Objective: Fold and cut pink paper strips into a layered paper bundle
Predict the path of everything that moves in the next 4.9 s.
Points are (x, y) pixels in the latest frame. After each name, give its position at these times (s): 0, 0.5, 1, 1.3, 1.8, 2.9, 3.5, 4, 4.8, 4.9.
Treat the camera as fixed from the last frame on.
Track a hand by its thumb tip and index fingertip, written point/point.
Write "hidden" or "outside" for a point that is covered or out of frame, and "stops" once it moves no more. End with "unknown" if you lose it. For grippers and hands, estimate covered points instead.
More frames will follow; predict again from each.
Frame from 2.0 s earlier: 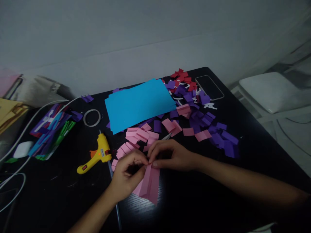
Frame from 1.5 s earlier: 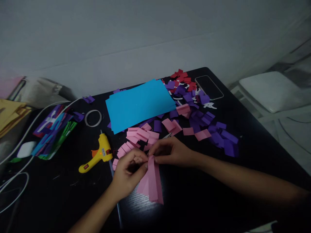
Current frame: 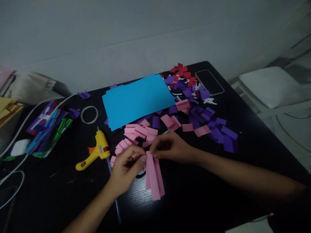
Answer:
long folded pink paper strips: (154, 175) (154, 176) (154, 177) (155, 177) (162, 175) (158, 183) (154, 174) (156, 174) (153, 170) (153, 170)
left hand: (145, 155)/(146, 159) (146, 156)/(146, 161) (145, 155)/(146, 161) (144, 157)/(144, 156) (147, 166)/(157, 159) (148, 168)/(152, 164) (147, 166)/(150, 161) (150, 167)/(149, 162) (143, 155)/(143, 160) (143, 154)/(143, 161)
right hand: (152, 158)/(151, 154) (152, 159)/(152, 156) (152, 159)/(150, 153) (151, 159)/(147, 154) (151, 156)/(147, 153) (151, 161)/(147, 157) (152, 161)/(148, 157) (152, 165)/(148, 159) (150, 159)/(150, 156) (150, 159)/(149, 156)

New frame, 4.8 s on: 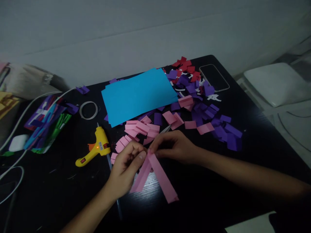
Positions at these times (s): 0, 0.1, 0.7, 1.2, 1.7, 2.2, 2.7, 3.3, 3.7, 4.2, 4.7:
long folded pink paper strips: (155, 168) (155, 168) (153, 177) (154, 173) (162, 183) (156, 172) (154, 170) (154, 172) (155, 175) (155, 175) (151, 172)
left hand: (145, 152)/(145, 157) (145, 152)/(144, 158) (147, 154)/(145, 158) (147, 154)/(146, 157) (143, 168)/(153, 159) (147, 164)/(150, 158) (150, 166)/(149, 159) (151, 169)/(150, 160) (147, 166)/(149, 160) (147, 164)/(150, 158) (148, 164)/(150, 156)

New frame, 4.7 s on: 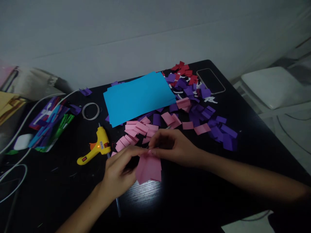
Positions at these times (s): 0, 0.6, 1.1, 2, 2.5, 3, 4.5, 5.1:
long folded pink paper strips: (149, 168) (152, 165) (156, 173) (151, 165) (151, 169) (156, 174) (150, 171) (156, 166)
left hand: (147, 161)/(148, 153) (147, 160)/(150, 151) (150, 164)/(155, 158) (149, 161)/(150, 152) (147, 160)/(148, 153) (146, 159)/(147, 151) (149, 163)/(149, 164) (143, 166)/(148, 159)
right hand: (149, 155)/(151, 149) (151, 155)/(150, 148) (153, 162)/(151, 156) (154, 154)/(151, 148) (152, 153)/(150, 146) (151, 153)/(152, 145) (156, 154)/(151, 156) (155, 164)/(152, 164)

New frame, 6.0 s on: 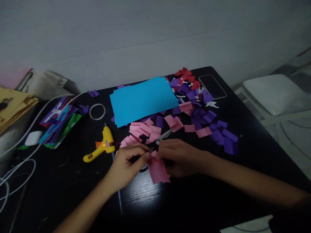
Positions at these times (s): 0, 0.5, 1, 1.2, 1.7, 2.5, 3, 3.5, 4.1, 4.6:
long folded pink paper strips: (157, 169) (156, 176) (155, 184) (155, 184) (158, 185) (158, 187) (156, 188) (155, 186) (154, 187) (153, 179)
left hand: (150, 153)/(150, 163) (150, 163)/(153, 160) (150, 164)/(151, 163) (152, 164)/(152, 164) (151, 165)/(151, 165) (151, 167)/(152, 165) (151, 164)/(151, 164) (152, 163)/(151, 163) (151, 165)/(150, 165) (149, 168)/(149, 162)
right hand: (160, 162)/(162, 166) (160, 165)/(161, 170) (162, 166)/(153, 157) (153, 160)/(155, 159) (153, 162)/(156, 164) (152, 162)/(156, 165) (151, 162)/(157, 165) (151, 161)/(156, 164) (160, 170)/(151, 167) (156, 171)/(152, 167)

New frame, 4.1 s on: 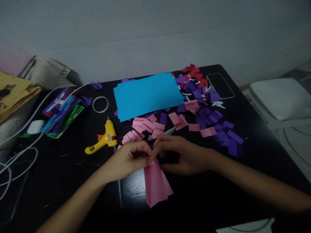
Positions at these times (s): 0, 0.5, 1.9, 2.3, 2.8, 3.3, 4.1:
long folded pink paper strips: (156, 183) (155, 175) (147, 184) (150, 187) (154, 191) (154, 195) (152, 192)
left hand: (153, 160)/(152, 161) (151, 164)/(152, 158) (145, 172)/(151, 172) (144, 173)/(151, 175) (145, 177)/(152, 179) (144, 180)/(153, 181) (149, 178)/(152, 179)
right hand: (162, 167)/(154, 162) (158, 167)/(154, 163) (157, 174)/(153, 174) (158, 174)/(153, 176) (161, 178)/(154, 182) (161, 178)/(155, 186) (159, 175)/(152, 179)

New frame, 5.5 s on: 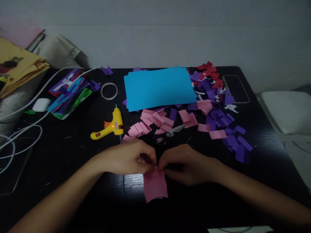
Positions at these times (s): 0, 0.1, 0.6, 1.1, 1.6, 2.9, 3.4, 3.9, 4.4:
long folded pink paper strips: (155, 184) (158, 184) (157, 183) (158, 187) (157, 185) (155, 176) (155, 170) (156, 169) (152, 179)
left hand: (150, 170)/(154, 172) (148, 169)/(153, 172) (148, 167)/(151, 172) (152, 169)/(153, 172) (152, 160)/(153, 162) (157, 152)/(158, 155) (156, 150)/(157, 153) (155, 150)/(158, 153) (156, 157)/(156, 153)
right hand: (166, 171)/(159, 174) (166, 171)/(159, 174) (166, 171)/(158, 173) (164, 171)/(158, 170) (160, 163)/(159, 159) (162, 157)/(160, 151) (163, 156)/(161, 149) (164, 158)/(160, 148) (162, 167)/(156, 159)

